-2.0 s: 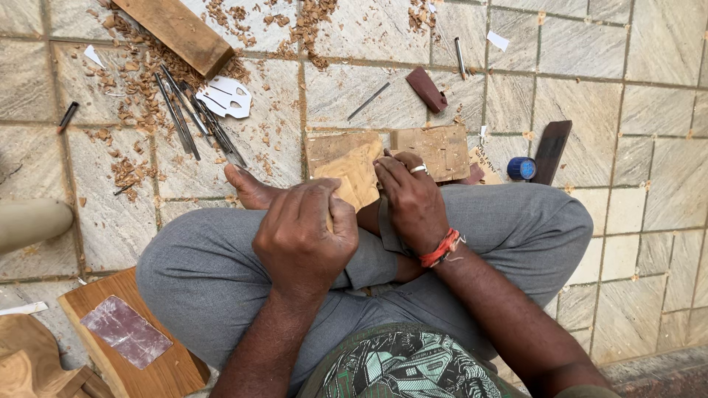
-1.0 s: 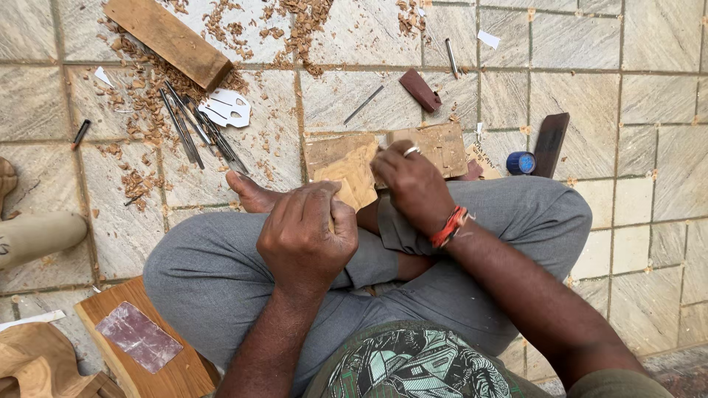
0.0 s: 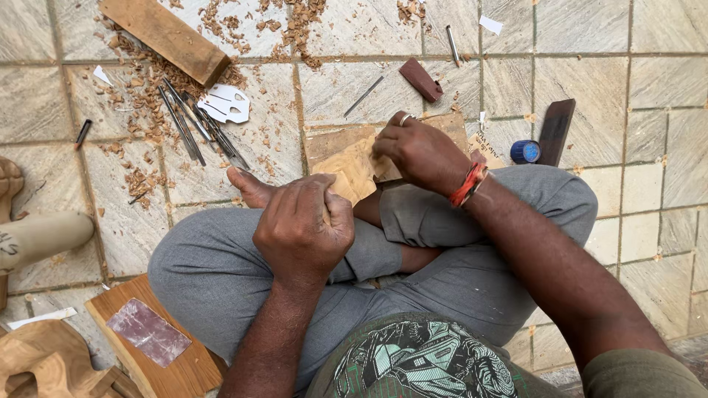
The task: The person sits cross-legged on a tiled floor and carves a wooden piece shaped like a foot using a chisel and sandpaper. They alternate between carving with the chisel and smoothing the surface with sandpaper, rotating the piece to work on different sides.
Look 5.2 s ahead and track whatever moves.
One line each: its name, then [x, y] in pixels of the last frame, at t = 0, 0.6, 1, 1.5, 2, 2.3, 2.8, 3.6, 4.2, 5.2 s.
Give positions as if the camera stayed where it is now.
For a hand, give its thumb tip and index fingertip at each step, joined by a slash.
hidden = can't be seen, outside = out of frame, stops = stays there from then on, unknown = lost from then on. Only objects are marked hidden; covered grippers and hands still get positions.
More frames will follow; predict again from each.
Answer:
carved wooden paw-foot leg: [345, 177] [383, 193] [396, 193] [397, 180] [398, 171] [406, 167] [404, 173] [361, 118] [343, 119] [351, 124]
folded brown sandpaper piece: [381, 161] [421, 141] [414, 144] [420, 139] [409, 129] [410, 120] [408, 124] [408, 147] [401, 151] [389, 180]
left hand: [325, 194]/[328, 181] [386, 240]/[361, 201] [399, 244]/[388, 215] [401, 231]/[383, 206] [400, 216]/[377, 191] [403, 217]/[385, 188] [405, 229]/[390, 198] [345, 87]/[273, 59] [303, 43]/[293, 46] [339, 85]/[287, 66]
right hand: [390, 151]/[381, 149] [426, 145]/[422, 135] [410, 145]/[412, 137] [415, 140]/[416, 134] [397, 129]/[407, 133] [399, 128]/[409, 130] [399, 132]/[409, 136] [400, 148]/[398, 142] [402, 157]/[397, 144] [387, 189]/[379, 168]

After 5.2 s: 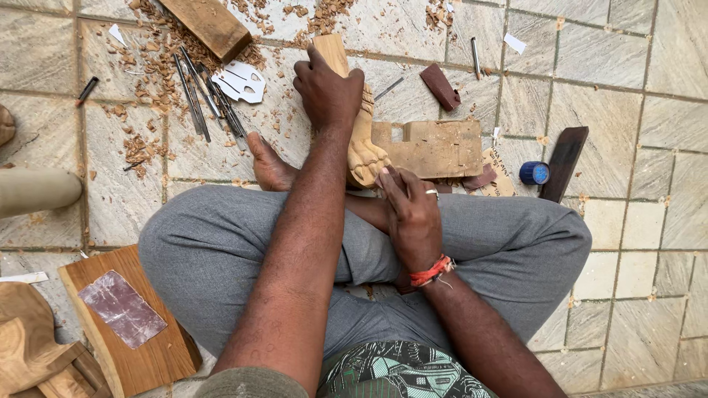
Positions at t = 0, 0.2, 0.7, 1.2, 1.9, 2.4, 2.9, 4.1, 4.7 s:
carved wooden paw-foot leg: [357, 116] [357, 114] [355, 115] [357, 119] [355, 116] [358, 116] [353, 113] [354, 114] [342, 111]
folded brown sandpaper piece: [387, 177] [383, 161] [417, 162] [411, 155] [406, 140] [417, 155] [403, 132] [402, 144] [433, 137]
left hand: [352, 74]/[301, 46] [350, 73]/[300, 46] [341, 72]/[285, 47] [335, 75]/[292, 45] [336, 76]/[294, 45] [335, 71]/[294, 39] [339, 78]/[298, 47] [343, 72]/[303, 38] [344, 63]/[289, 53]
right hand: [384, 186]/[379, 162] [381, 187]/[377, 161] [422, 159]/[417, 151] [407, 156]/[421, 139] [403, 150]/[419, 144] [400, 142]/[417, 135] [405, 138]/[410, 137] [403, 170]/[401, 143] [436, 149]/[435, 127]

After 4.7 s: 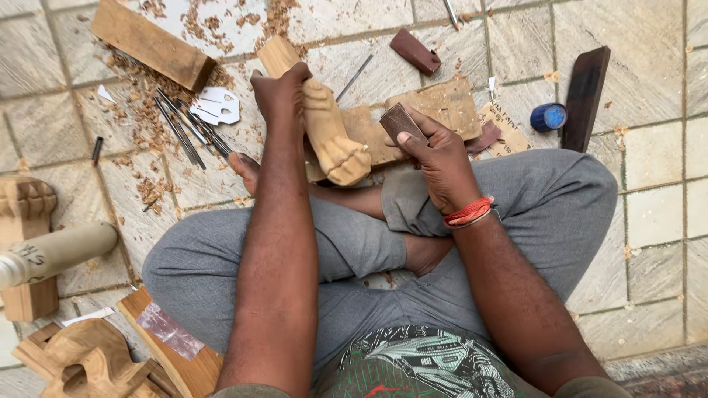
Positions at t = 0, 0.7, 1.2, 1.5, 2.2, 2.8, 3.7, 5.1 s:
carved wooden paw-foot leg: [317, 111] [292, 94] [309, 88] [314, 91] [309, 91] [306, 84] stops
folded brown sandpaper piece: [400, 124] [375, 138] [345, 130] [345, 134] [359, 153] [340, 161] [330, 140] [344, 145]
left hand: [304, 64]/[254, 66] [257, 33]/[204, 10] [274, 17]/[234, 16] [276, 19]/[247, 25] [261, 22]/[212, 26] [255, 16]/[208, 27] [252, 20]/[207, 32] [252, 17]/[219, 26]
right hand: [404, 137]/[402, 112] [375, 143]/[378, 121] [345, 133]/[349, 125] [346, 136]/[349, 131] [354, 156]/[349, 147] [343, 163]/[330, 147] [344, 160]/[331, 138] [349, 160]/[333, 139]

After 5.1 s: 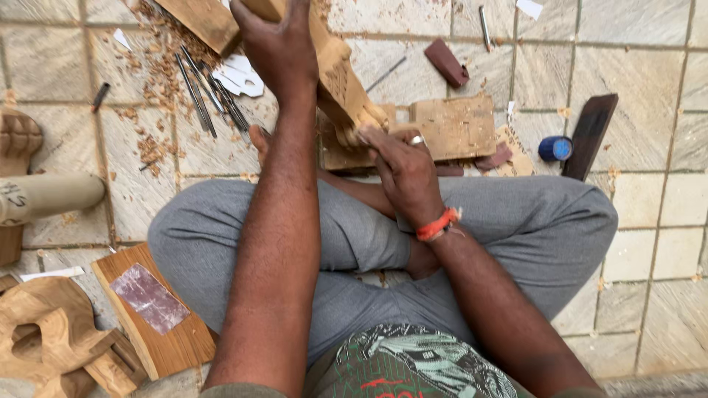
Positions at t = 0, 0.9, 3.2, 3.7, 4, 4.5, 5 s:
carved wooden paw-foot leg: [333, 69] [334, 72] hidden [337, 84] stops
folded brown sandpaper piece: [368, 137] [380, 129] [381, 118] [386, 139] [386, 140] [379, 120] [387, 146]
left hand: outside outside/[279, 2] unknown
right hand: [370, 153]/[359, 129] [377, 132]/[387, 124] [370, 124]/[388, 134] [370, 124]/[385, 130] [372, 126]/[389, 134] [373, 129]/[385, 140] [374, 128]/[384, 139]

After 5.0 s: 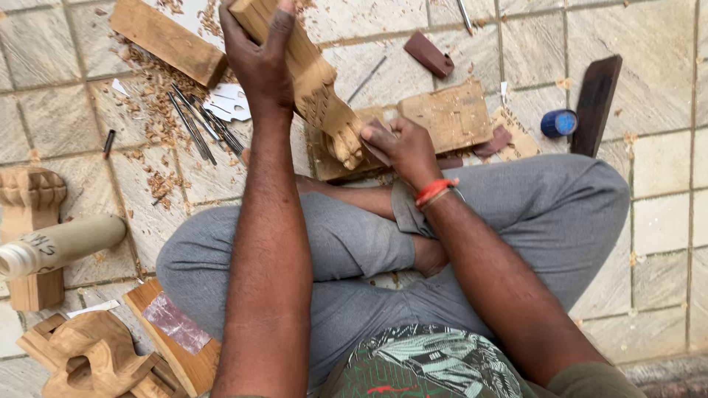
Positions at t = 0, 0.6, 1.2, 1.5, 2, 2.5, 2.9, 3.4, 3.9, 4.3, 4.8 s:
carved wooden paw-foot leg: [311, 83] [290, 84] [285, 83] [292, 81] [293, 79] [297, 79] [298, 75] [297, 78] [290, 82] [298, 76] [317, 95]
folded brown sandpaper piece: [376, 138] [369, 128] [367, 122] [366, 122] [374, 124] [372, 130] [381, 130] [381, 136] [392, 119] [385, 124] [392, 123]
left hand: [286, 15]/outside [245, 14]/[219, 16] [235, 24]/[218, 31] [246, 23]/[221, 26] [247, 17]/[222, 18] [255, 9]/[222, 11] [250, 9]/[220, 12] [252, 13]/[224, 15] [244, 14]/[221, 21] [248, 5]/[219, 16] [275, 40]/[221, 42]
right hand: [359, 123]/[374, 131] [363, 129]/[381, 127] [361, 123]/[373, 123] [360, 128]/[368, 124] [367, 120]/[380, 128] [364, 128]/[377, 137] [376, 126]/[383, 137] [375, 135]/[385, 139] [385, 123]/[397, 125] [381, 113]/[379, 122] [390, 113]/[391, 124]

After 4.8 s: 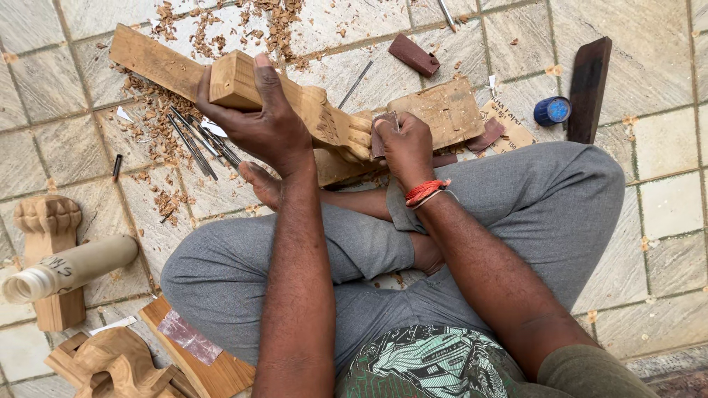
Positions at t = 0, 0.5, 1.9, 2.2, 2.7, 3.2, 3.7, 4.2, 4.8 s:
carved wooden paw-foot leg: [304, 113] [315, 120] [298, 114] [295, 116] [288, 118] [301, 118] [309, 121] [312, 118] [315, 118]
folded brown sandpaper piece: [383, 133] [385, 132] [378, 128] [390, 120] [384, 140] [387, 147] [389, 145] [382, 132] [389, 127]
left hand: [259, 67]/[211, 72] [288, 85]/[227, 87] [247, 65]/[204, 76] [237, 67]/[208, 75] [234, 69]/[220, 72] [252, 64]/[250, 66] [268, 66]/[269, 68] [274, 69]/[276, 73] [278, 67]/[280, 70]
right hand: [380, 123]/[382, 134] [380, 124]/[383, 134] [377, 138]/[381, 128] [387, 125]/[391, 123] [382, 134]/[376, 136] [372, 130]/[378, 132] [389, 133]/[389, 137] [378, 135]/[390, 148] [387, 125]/[393, 134]

